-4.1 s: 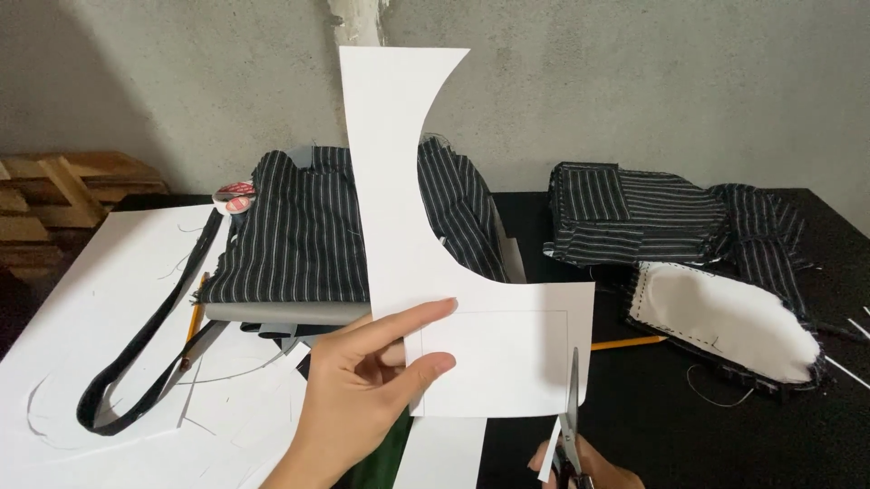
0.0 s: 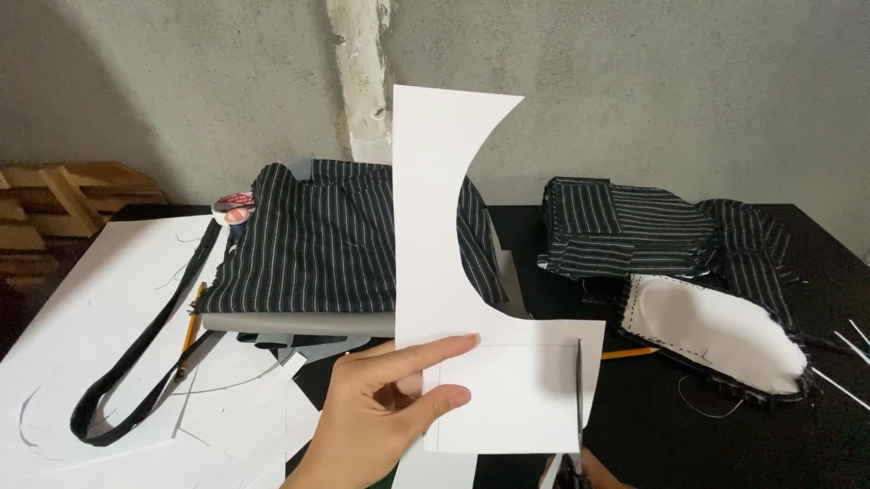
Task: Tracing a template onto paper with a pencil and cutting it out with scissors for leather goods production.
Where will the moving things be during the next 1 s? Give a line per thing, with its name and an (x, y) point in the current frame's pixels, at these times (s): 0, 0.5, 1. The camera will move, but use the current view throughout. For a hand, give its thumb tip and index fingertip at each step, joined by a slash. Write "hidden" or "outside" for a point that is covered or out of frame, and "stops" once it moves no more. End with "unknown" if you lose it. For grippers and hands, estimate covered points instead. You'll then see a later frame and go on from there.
white paper rectangle: (506, 397) (509, 397) (532, 382)
curved white paper offcut: (428, 238) (429, 258) (466, 251)
left hand: (465, 393)/(467, 336) (470, 391)/(474, 342) (513, 448)/(514, 399)

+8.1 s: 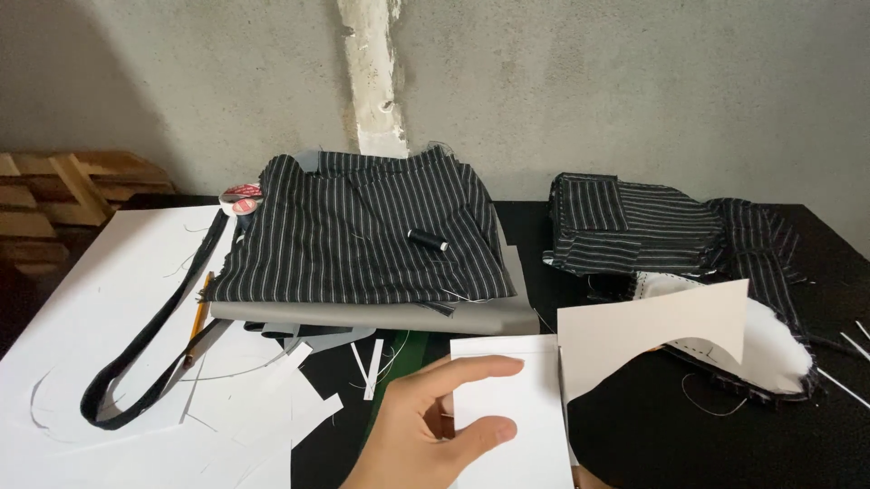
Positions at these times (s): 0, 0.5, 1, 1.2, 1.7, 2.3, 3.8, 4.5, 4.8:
scissors: hidden hidden (589, 431) (569, 425) (545, 445) (545, 445) (570, 439) stops
white paper rectangle: (508, 418) (509, 417) (496, 406) (470, 373) (454, 386) (463, 390) (493, 363) stops
curved white paper offcut: (632, 326) (634, 328) (616, 391) stops
left hand: (511, 428)/(519, 365) (512, 428)/(519, 367) (499, 408)/(482, 354) (467, 369)/(427, 311) (458, 365)/(453, 334) (463, 391)/(477, 339) (475, 380)/(438, 322) (480, 393)/(484, 366) (479, 392)/(482, 362)

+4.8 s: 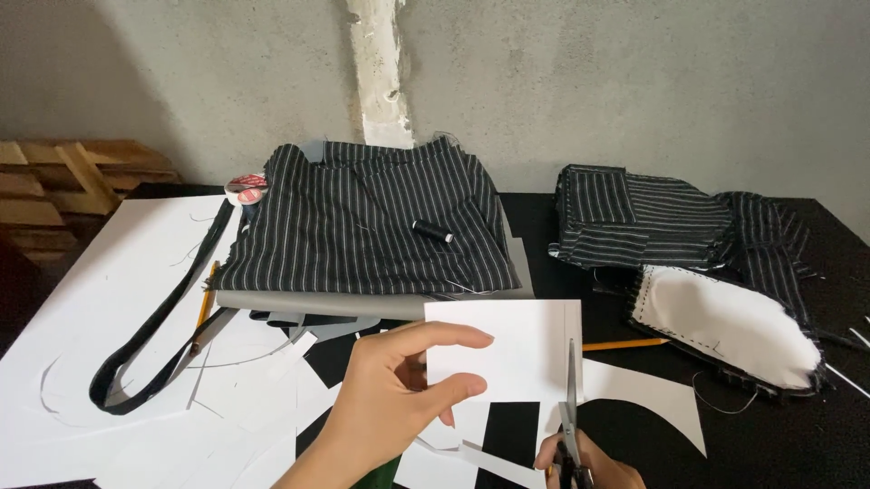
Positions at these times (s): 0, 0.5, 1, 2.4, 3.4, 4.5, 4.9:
scissors: (570, 428) (570, 428) (572, 429) hidden (578, 414) (609, 371) (558, 397)
white paper rectangle: (500, 352) (500, 353) (500, 354) (512, 371) (520, 377) (463, 312) (462, 312)
left hand: (483, 381)/(487, 351) (483, 382)/(488, 352) (483, 384)/(487, 356) (492, 400)/(500, 363) (508, 410)/(514, 370) (459, 360)/(457, 337) (442, 355)/(434, 310)

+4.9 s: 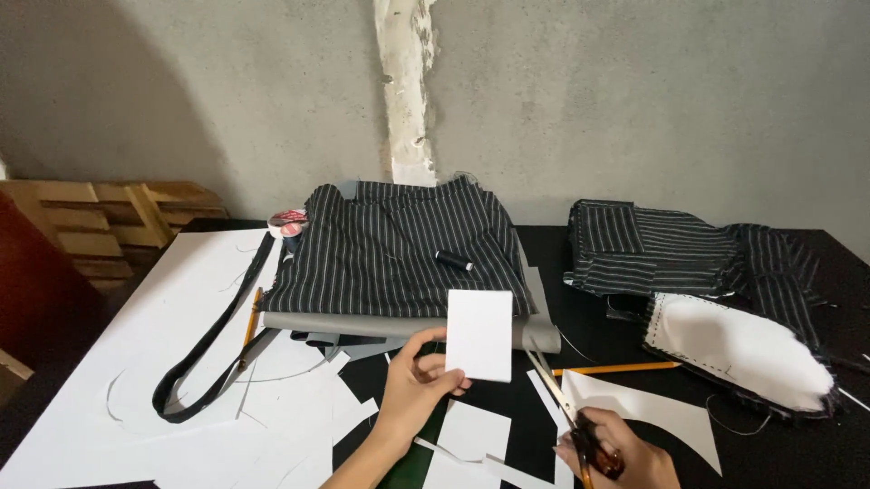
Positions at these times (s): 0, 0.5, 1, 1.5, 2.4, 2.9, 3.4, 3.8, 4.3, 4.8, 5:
scissors: (571, 418) (608, 412) (600, 412) (578, 420) (592, 430) (593, 427) (588, 434) stops
white paper rectangle: (480, 336) (500, 390) (460, 335) (507, 367) (524, 371) (504, 346) (505, 352) (510, 357) stops
left hand: (462, 374)/(454, 333) (479, 380)/(479, 369) (465, 367)/(451, 350) (525, 406)/(518, 381) (507, 402)/(515, 380) (474, 351)/(466, 301) (477, 353)/(475, 312) (481, 355)/(480, 317) stops
right hand: (560, 449)/(579, 416) (574, 431)/(579, 414) (569, 434)/(573, 419) (569, 463)/(561, 452) (582, 470)/(571, 453) (583, 469)/(573, 455) (574, 480)/(571, 470) stops

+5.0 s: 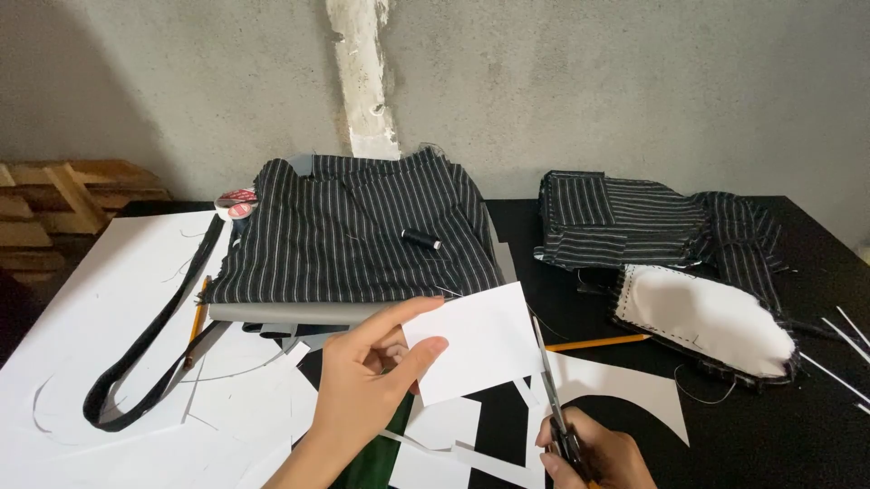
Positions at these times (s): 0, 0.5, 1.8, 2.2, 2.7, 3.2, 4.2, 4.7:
white paper rectangle: (473, 345) (471, 339) (492, 362) (464, 352) (464, 358) (465, 358) (462, 360) (470, 366)
left hand: (441, 344)/(441, 303) (440, 344)/(437, 305) (477, 381)/(460, 325) (441, 345)/(443, 309) (439, 345)/(442, 314) (439, 348)/(444, 316) (437, 347)/(441, 316) (444, 354)/(448, 322)
right hand: (547, 456)/(543, 454) (544, 441)/(549, 448) (546, 439)/(536, 433) (548, 446)/(533, 435) (542, 470)/(532, 447) (545, 469)/(533, 446) (534, 470)/(539, 456) (547, 452)/(536, 449)

